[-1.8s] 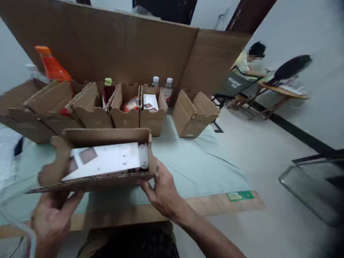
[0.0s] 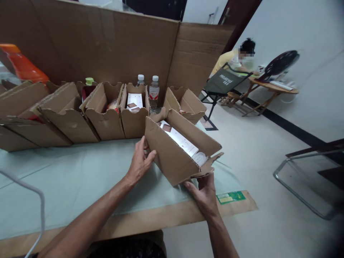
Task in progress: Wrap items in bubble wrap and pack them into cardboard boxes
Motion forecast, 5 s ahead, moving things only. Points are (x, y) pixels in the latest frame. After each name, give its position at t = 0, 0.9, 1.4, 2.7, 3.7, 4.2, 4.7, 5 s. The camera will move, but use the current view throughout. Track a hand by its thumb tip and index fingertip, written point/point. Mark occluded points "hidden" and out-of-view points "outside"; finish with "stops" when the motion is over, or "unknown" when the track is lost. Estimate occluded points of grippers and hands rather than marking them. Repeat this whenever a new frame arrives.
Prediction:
cardboard box with white carton: (181, 148) (172, 129) (164, 113) (161, 111) stops
cardboard box with white carton: (134, 112) (134, 112) (134, 112) (172, 192) (107, 136) (100, 135) stops
left hand: (154, 150)/(147, 135) (158, 155)/(155, 141) (156, 156)/(150, 143) (116, 203)/(120, 176) (89, 159)/(84, 148) outside outside (39, 190)/(47, 191)
right hand: (185, 178)/(201, 159) (170, 153)/(180, 149) (168, 133)/(171, 133) (206, 235)/(213, 210) (136, 163)/(138, 151) unknown

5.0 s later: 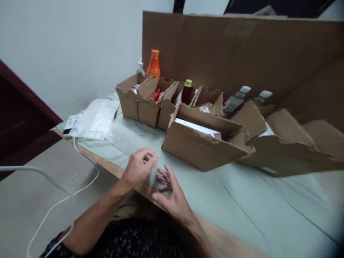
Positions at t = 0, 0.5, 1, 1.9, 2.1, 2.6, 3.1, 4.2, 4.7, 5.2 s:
long bubble wrap strip: (128, 141) (177, 179) (166, 184) (145, 157) (143, 155) (145, 153) (145, 158) (152, 155) (166, 184) (273, 130)
left hand: (154, 156)/(154, 159) (140, 157)/(139, 146) (136, 146)/(139, 136) (134, 170)/(135, 169) (132, 165)/(131, 158) (133, 166)/(132, 152) (132, 171)/(136, 165) (136, 161)/(135, 155) (159, 186)/(164, 181) (167, 168)/(167, 162)
right hand: (156, 189)/(163, 164) (218, 197)/(222, 185) (198, 211)/(194, 192) (158, 187)/(166, 165) (155, 184)/(151, 173) (143, 180)/(140, 174) (150, 176)/(148, 167) (154, 165)/(152, 158) (163, 197)/(171, 164) (296, 133)/(294, 127)

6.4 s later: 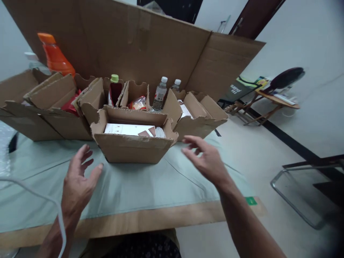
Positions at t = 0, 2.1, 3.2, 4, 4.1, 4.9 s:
cardboard box with white carton: (133, 136) (177, 144) (160, 109) stops
cardboard box with rice cracker bag: (135, 97) (135, 97) (135, 97) (161, 171) (165, 172) (150, 134)
left hand: (103, 162)/(89, 146) (159, 169)/(153, 151) (157, 166)/(147, 152) (112, 189)/(90, 169) (118, 193)/(101, 171) (126, 158)/(118, 147)
right hand: (181, 147)/(180, 139) (178, 173)/(181, 165) (153, 132)/(149, 120) (215, 190)/(218, 171) (221, 196)/(229, 168) (168, 157)/(167, 152)

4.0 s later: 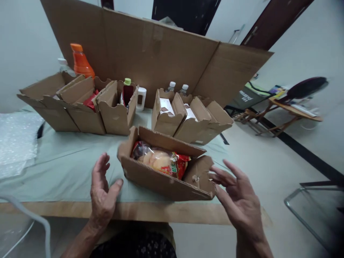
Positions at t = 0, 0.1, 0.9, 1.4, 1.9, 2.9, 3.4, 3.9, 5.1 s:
cardboard box with rice cracker bag: (164, 165) (168, 167) (157, 133) stops
bubble wrap strip: hidden hidden hidden hidden outside (69, 181) (149, 190) (151, 182) (146, 181)
left hand: (120, 176)/(104, 156) (124, 180)/(111, 159) (133, 153)/(126, 143) (111, 165)/(111, 154) (93, 175)/(98, 164) (67, 168)/(74, 164) (144, 178)/(140, 165) (138, 190)/(140, 175) (136, 195)/(141, 185)
right hand: (213, 187)/(217, 169) (219, 194)/(229, 168) (172, 157)/(171, 152) (176, 165)/(176, 163) (42, 156)/(32, 159) (104, 192)/(94, 198) (154, 228)/(147, 233) (157, 182)/(152, 179) (151, 193)/(146, 186)

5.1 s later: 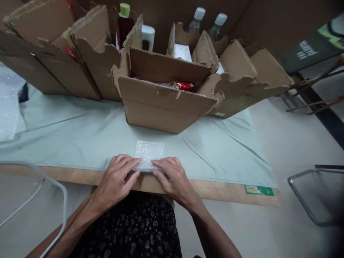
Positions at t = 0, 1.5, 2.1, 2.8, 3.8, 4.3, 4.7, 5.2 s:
cardboard box with rice cracker bag: (166, 92) (166, 95) (160, 98) (163, 94) (146, 135) (136, 135) (160, 148) (160, 142)
bubble wrap strip: (148, 156) (201, 163) (200, 75) (186, 185) stops
left hand: (137, 169)/(144, 159) (134, 110)/(143, 101) (135, 123)/(137, 117) (132, 121)/(110, 90) (115, 145)/(103, 123) (106, 148)/(92, 129) (115, 168)/(109, 154) (121, 146)/(113, 126)
right hand: (155, 168)/(149, 161) (212, 151)/(210, 148) (203, 90)/(196, 92) (235, 106)/(230, 99) (183, 166)/(184, 151) (164, 178)/(176, 141) (177, 171)/(172, 161) (176, 179)/(176, 161)

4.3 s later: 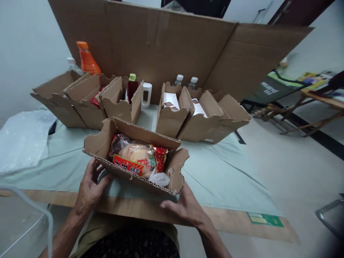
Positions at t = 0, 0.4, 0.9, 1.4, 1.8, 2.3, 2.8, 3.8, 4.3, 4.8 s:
cardboard box with rice cracker bag: (137, 159) (156, 170) (156, 165) (154, 163) (162, 139) (155, 133) (150, 114) (147, 102) stops
cardboard box with red and white pouch: (123, 100) (123, 100) (123, 100) (123, 100) (123, 100) (123, 100) (123, 100) (117, 103) (109, 134) (136, 162)
left hand: (112, 170)/(102, 155) (118, 190)/(114, 177) (125, 169)/(120, 152) (129, 179)/(117, 160) (156, 180)/(147, 153) (141, 163)/(140, 144) (140, 140)/(136, 130) (107, 170)/(110, 163) (95, 171)/(81, 160) (108, 181)/(96, 165)
right hand: (161, 200)/(170, 165) (172, 193)/(168, 184) (171, 200)/(171, 183) (169, 186)/(172, 177) (169, 165)/(173, 158) (162, 160)/(164, 156) (156, 147)/(156, 137) (125, 112)/(122, 98) (135, 158)/(127, 160) (167, 208)/(172, 171)

